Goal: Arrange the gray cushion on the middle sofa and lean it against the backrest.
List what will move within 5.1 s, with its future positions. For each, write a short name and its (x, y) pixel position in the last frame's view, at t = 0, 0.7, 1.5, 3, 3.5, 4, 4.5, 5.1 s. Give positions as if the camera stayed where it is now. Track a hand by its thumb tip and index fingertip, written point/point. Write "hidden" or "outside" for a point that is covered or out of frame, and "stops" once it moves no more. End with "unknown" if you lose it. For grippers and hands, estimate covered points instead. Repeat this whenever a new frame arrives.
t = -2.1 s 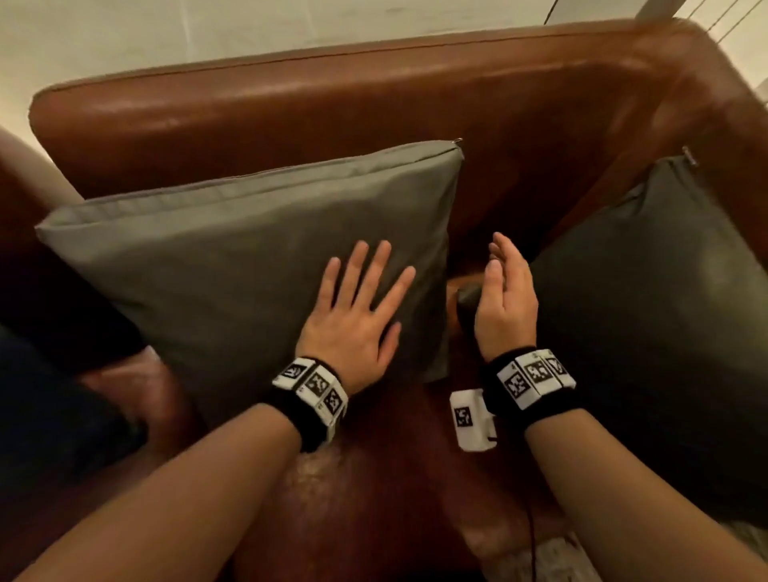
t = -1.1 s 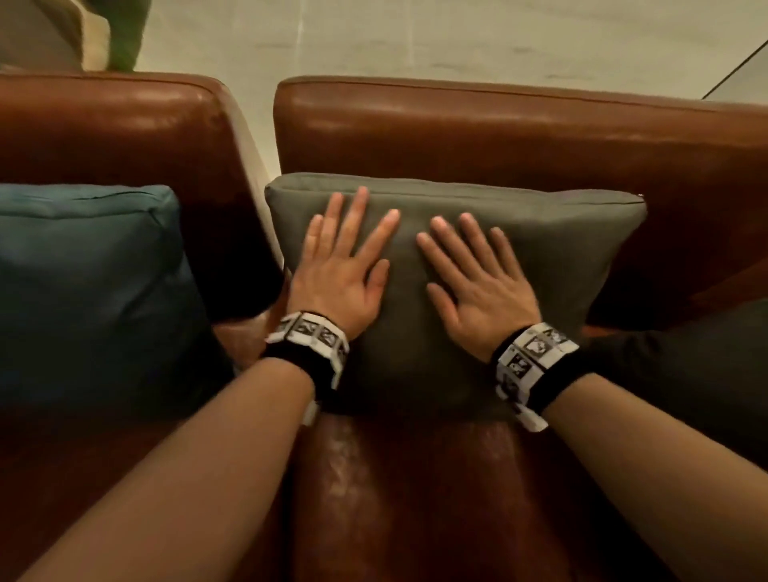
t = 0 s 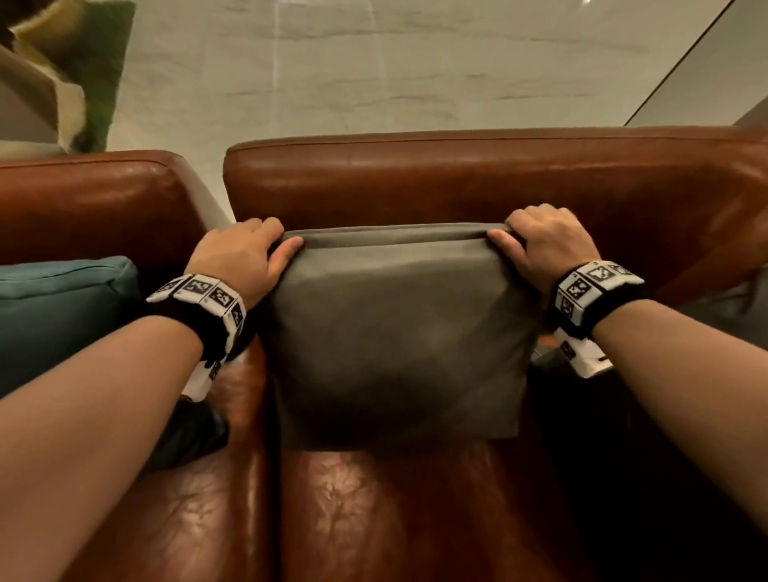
left hand: (299, 236)/(276, 245) (226, 296)/(248, 306) (263, 330)/(267, 331) (272, 392)/(275, 381) (276, 422)/(275, 407) (282, 438)/(280, 424) (273, 421)/(268, 414) (348, 262)/(336, 245)
right hand: (496, 224)/(510, 233) (555, 280)/(537, 289) (551, 298)/(533, 301) (528, 366)/(523, 359) (521, 395)/(519, 380) (524, 413)/(523, 400) (527, 397)/(534, 392) (431, 251)/(424, 234)

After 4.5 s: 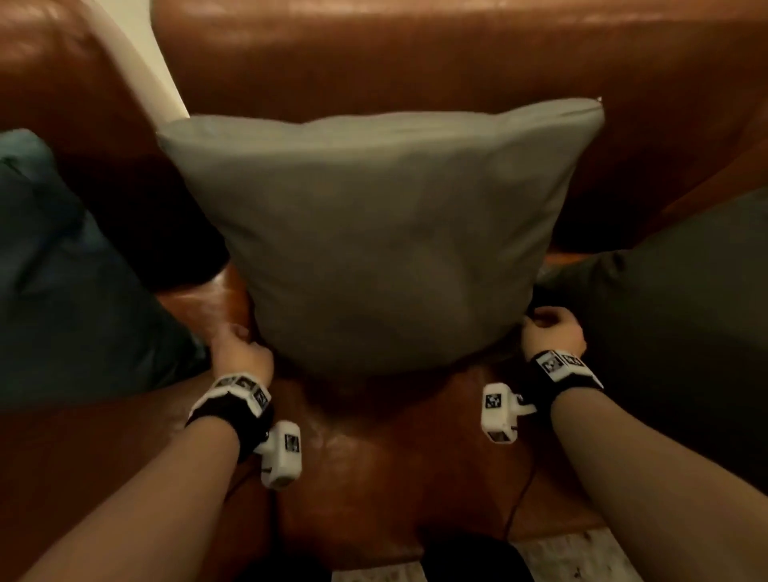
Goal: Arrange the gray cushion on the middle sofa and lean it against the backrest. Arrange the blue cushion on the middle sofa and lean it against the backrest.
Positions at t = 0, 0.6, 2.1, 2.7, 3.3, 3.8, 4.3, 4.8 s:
gray cushion: (386, 234) (390, 250) (391, 253) (390, 244) (378, 236) stops
teal blue cushion: (54, 288) (54, 288) (54, 288) (54, 288) (54, 288) (54, 288) outside (12, 302)
left hand: (254, 343)/(248, 336) (324, 147)/(309, 129) (236, 265)/(240, 264) (243, 290)/(246, 286) (224, 282)/(224, 278) outside outside outside
right hand: (528, 315)/(535, 311) (427, 134)/(419, 114) (547, 220)/(545, 228) (535, 260)/(538, 258) (521, 195)/(512, 224) outside outside outside

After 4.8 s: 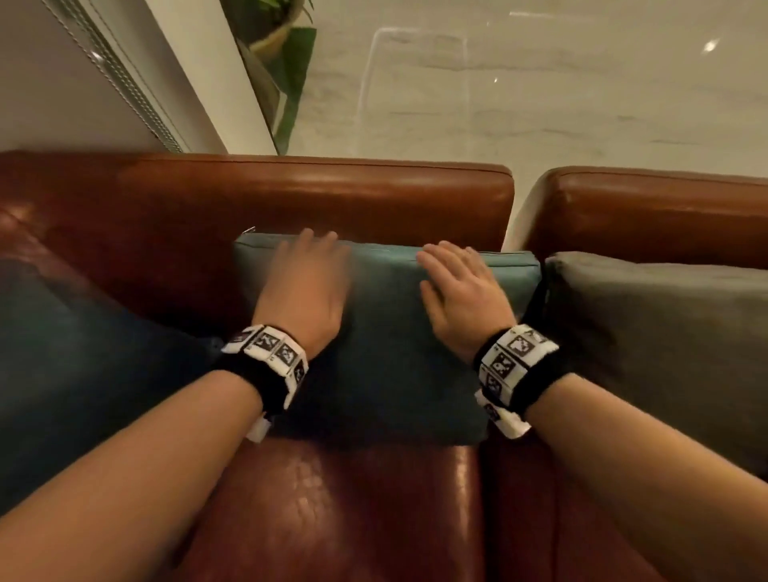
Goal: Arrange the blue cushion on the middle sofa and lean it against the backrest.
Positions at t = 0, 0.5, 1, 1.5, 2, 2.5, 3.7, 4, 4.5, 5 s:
left hand: (339, 281)/(338, 250) (284, 283)/(282, 242) (363, 249)/(352, 242) (271, 245)/(246, 254) (241, 280)/(240, 278) (244, 293)/(251, 298) (250, 323)/(256, 327) (256, 364)/(258, 361) (254, 376)/(262, 375) (255, 410)/(261, 400)
right hand: (428, 285)/(425, 254) (456, 264)/(472, 229) (414, 251)/(425, 246) (436, 245)/(465, 257) (505, 288)/(493, 292) (502, 295)/(495, 304) (513, 325)/(515, 324) (501, 360)/(498, 357) (489, 391)/(494, 382) (494, 423)/(493, 406)

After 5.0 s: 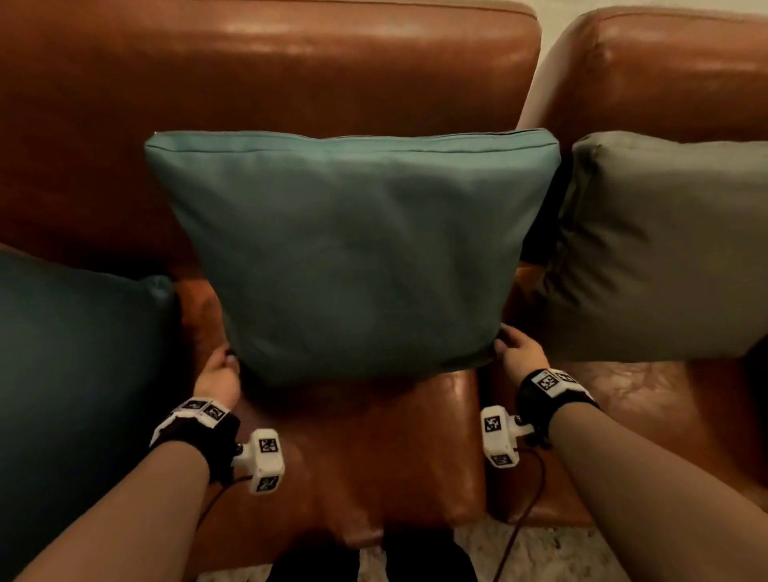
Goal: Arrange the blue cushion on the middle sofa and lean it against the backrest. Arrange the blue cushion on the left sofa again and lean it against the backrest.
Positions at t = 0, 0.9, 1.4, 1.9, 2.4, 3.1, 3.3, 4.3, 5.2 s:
teal blue cushion: (360, 252) (355, 241) (357, 249) (351, 241) (343, 231) (357, 250) (360, 254) (366, 255) (336, 275)
left hand: (230, 359)/(235, 345) (332, 181)/(336, 130) (333, 152)/(313, 151) (244, 146)/(210, 153) (315, 215)/(306, 156) (289, 217)/(285, 162) (308, 213)/(300, 153) (375, 240)/(364, 170) (201, 224)/(170, 177)
right hand: (498, 340)/(494, 323) (361, 239)/(343, 193) (387, 156)/(412, 149) (448, 132)/(475, 145) (390, 207)/(385, 158) (414, 212)/(418, 157) (443, 189)/(460, 135) (441, 242)/(454, 185) (466, 180)/(465, 146)

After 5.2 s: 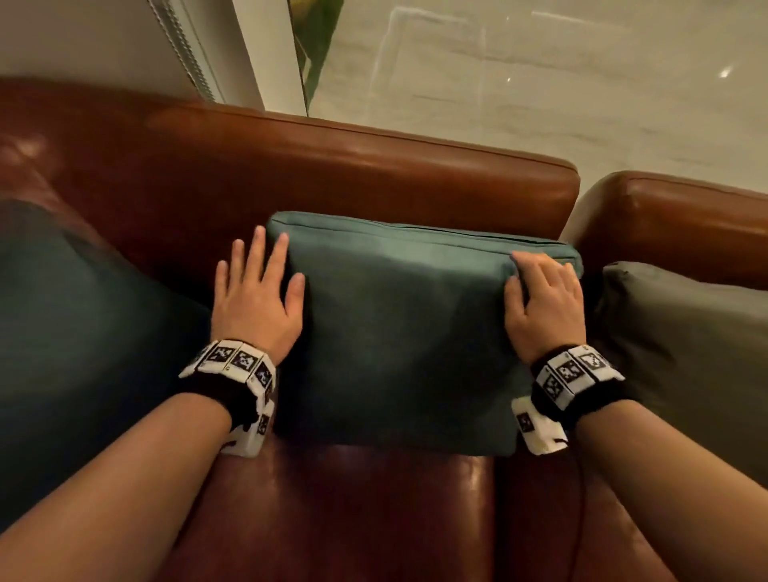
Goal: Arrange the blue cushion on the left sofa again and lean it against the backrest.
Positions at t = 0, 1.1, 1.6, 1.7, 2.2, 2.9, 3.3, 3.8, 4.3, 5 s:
teal blue cushion: (406, 334) (18, 517) stops
teal blue cushion: (72, 336) outside outside outside outside outside outside outside outside outside
left hand: (298, 276)/(284, 238) outside outside outside outside outside outside outside/(49, 547) outside outside
right hand: (512, 280)/(513, 253) outside outside outside outside (18, 502)/outside (93, 291)/(85, 263) (5, 453)/outside (47, 358)/(10, 318) outside

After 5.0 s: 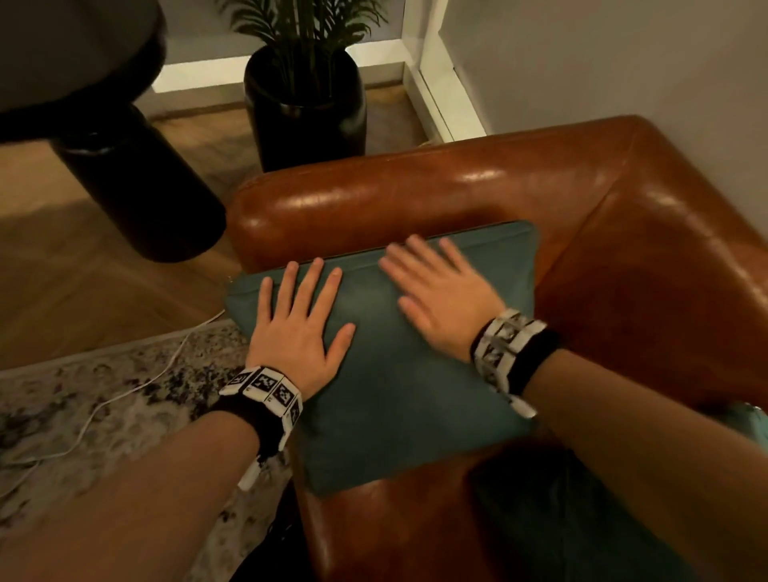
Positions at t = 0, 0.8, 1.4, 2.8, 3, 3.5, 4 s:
teal blue cushion: (396, 354) (405, 357) (403, 350) (408, 341) (414, 335) (413, 336) (412, 340)
left hand: (350, 324)/(334, 271) (315, 259)/(284, 266) (244, 323)/(246, 335) (292, 380)/(292, 375) (295, 377)/(293, 374) (310, 396)/(302, 391) (313, 440)/(308, 424)
right hand: (409, 296)/(397, 254) (480, 235)/(483, 233) (552, 266)/(552, 266) (546, 316)/(543, 314) (557, 310)/(556, 309) (548, 342)/(548, 336) (545, 373)/(534, 362)

